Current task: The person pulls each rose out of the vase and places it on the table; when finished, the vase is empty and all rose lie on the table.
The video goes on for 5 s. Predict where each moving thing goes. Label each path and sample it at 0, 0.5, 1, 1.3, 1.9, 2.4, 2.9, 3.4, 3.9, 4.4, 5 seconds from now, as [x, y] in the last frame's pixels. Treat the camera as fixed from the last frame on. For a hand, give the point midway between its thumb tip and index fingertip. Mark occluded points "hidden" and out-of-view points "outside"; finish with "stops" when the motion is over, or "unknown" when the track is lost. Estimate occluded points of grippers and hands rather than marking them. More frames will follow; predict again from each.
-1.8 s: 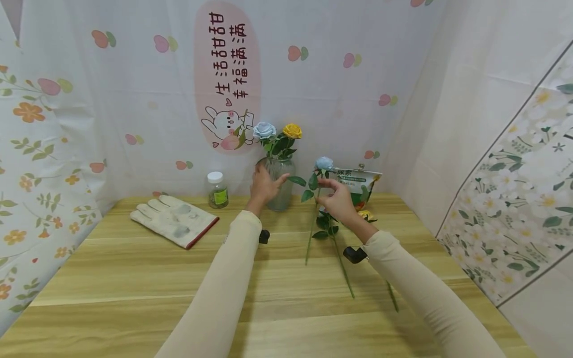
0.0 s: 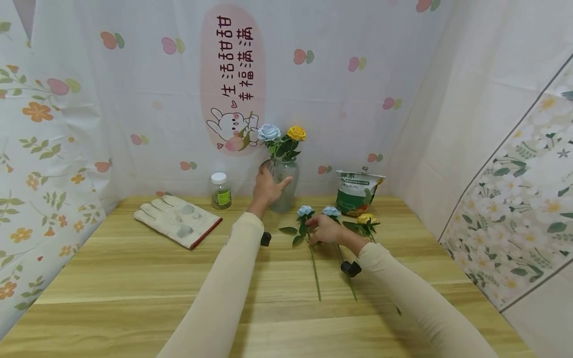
yellow rose: [288, 156] [288, 156] [288, 156] [288, 156] [288, 156] [287, 156] [285, 155] [287, 153] [292, 152] [292, 150] [302, 142]
right hand: [310, 234] [314, 230] [304, 201] [296, 183] [292, 159] [289, 157] [289, 157] [293, 151] [296, 144] [301, 139] [312, 131]

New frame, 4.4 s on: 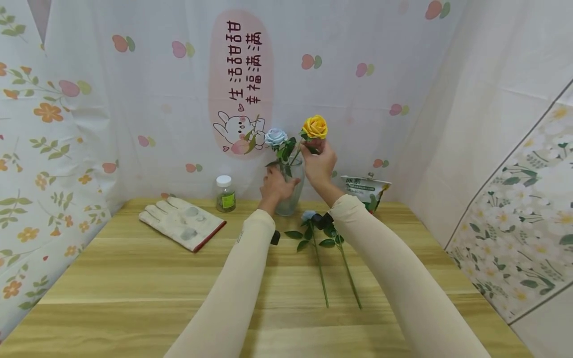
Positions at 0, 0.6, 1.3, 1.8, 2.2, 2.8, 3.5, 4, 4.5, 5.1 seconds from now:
yellow rose: [298, 154] [309, 146] [342, 136] [352, 146] [351, 149] [361, 154] [356, 185] [365, 217] [389, 233] [404, 247]
right hand: [307, 143] [320, 136] [350, 131] [361, 136] [360, 144] [360, 152] [353, 177] [369, 209] [389, 226] [404, 237]

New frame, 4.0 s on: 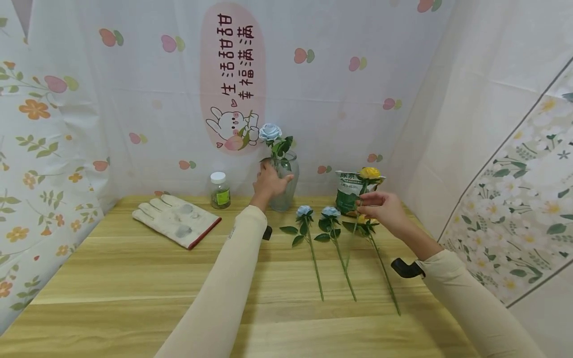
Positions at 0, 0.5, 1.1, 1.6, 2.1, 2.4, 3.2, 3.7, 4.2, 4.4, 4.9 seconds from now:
yellow rose: [359, 212] [383, 227] [398, 241] [403, 252] [396, 255] [388, 254] [386, 253] stops
right hand: [363, 203] [383, 220] [398, 231] [402, 240] [393, 244] [386, 244] [384, 245] [388, 241] [368, 220] [353, 211] [311, 190]

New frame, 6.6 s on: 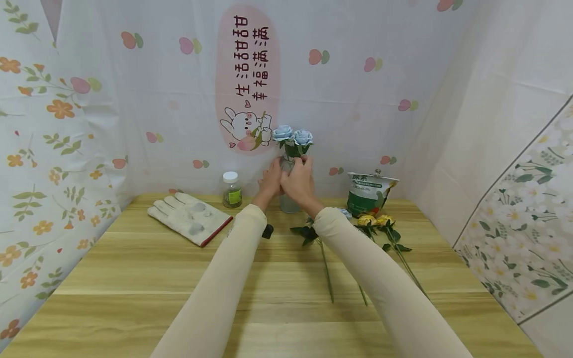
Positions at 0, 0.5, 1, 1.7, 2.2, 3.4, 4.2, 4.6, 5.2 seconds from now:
light blue rose: [296, 162] [296, 160] [295, 159] [305, 145] [307, 142] [318, 148] [311, 198] [306, 225] [295, 245]
right hand: [291, 165] [291, 164] [294, 160] [302, 140] [309, 134] [322, 144] [315, 197] [308, 220] [297, 237]

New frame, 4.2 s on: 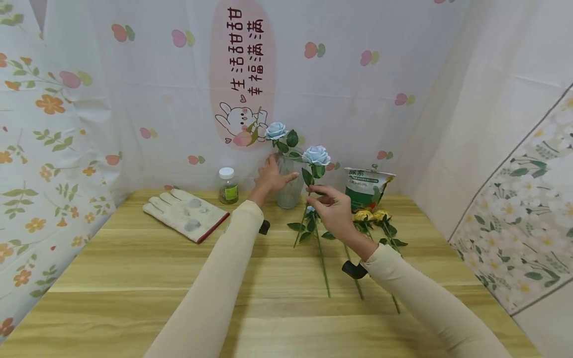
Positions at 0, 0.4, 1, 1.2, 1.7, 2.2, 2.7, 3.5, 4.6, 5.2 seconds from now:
light blue rose: [307, 194] [302, 221] [292, 242] [288, 245] [286, 251] stops
right hand: [312, 193] [304, 216] [293, 233] [288, 238] [284, 245] [289, 247] [297, 224] [296, 161] [283, 157] [286, 157]

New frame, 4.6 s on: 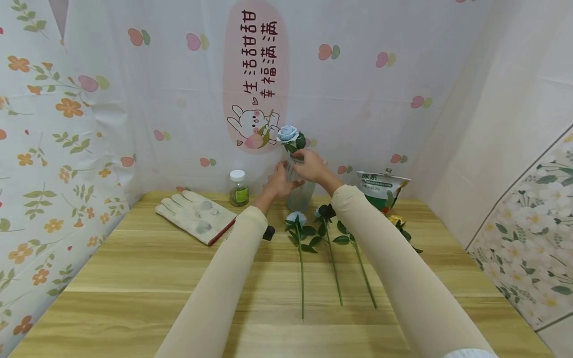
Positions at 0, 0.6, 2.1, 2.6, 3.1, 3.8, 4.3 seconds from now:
light blue rose: [294, 159] [297, 157] [308, 138] [305, 132] [286, 164] [272, 216] [265, 239]
left hand: [297, 170] [296, 170] [279, 178] [275, 184] [257, 195] [262, 209] [269, 214]
right hand: [294, 160] [298, 159] [309, 126] [304, 128] [284, 161] [270, 205] [265, 225]

